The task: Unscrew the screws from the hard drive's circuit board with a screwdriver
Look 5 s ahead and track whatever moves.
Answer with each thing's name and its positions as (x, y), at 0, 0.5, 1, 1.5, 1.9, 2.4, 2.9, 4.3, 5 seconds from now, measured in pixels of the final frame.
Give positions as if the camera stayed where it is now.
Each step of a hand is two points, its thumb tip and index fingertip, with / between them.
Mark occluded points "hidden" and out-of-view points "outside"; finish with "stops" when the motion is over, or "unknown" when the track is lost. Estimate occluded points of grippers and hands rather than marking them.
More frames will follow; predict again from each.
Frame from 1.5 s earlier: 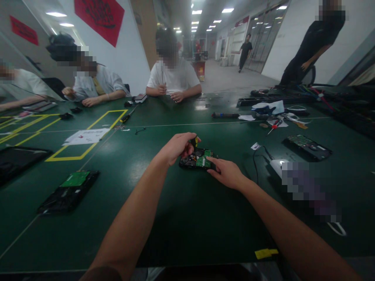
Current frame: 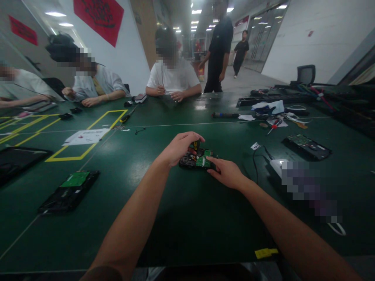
left hand: (199, 136)/(204, 141) (199, 134)/(202, 140) (201, 136)/(204, 136) (197, 135)/(201, 139) (196, 134)/(199, 134) (200, 136)/(203, 137) stops

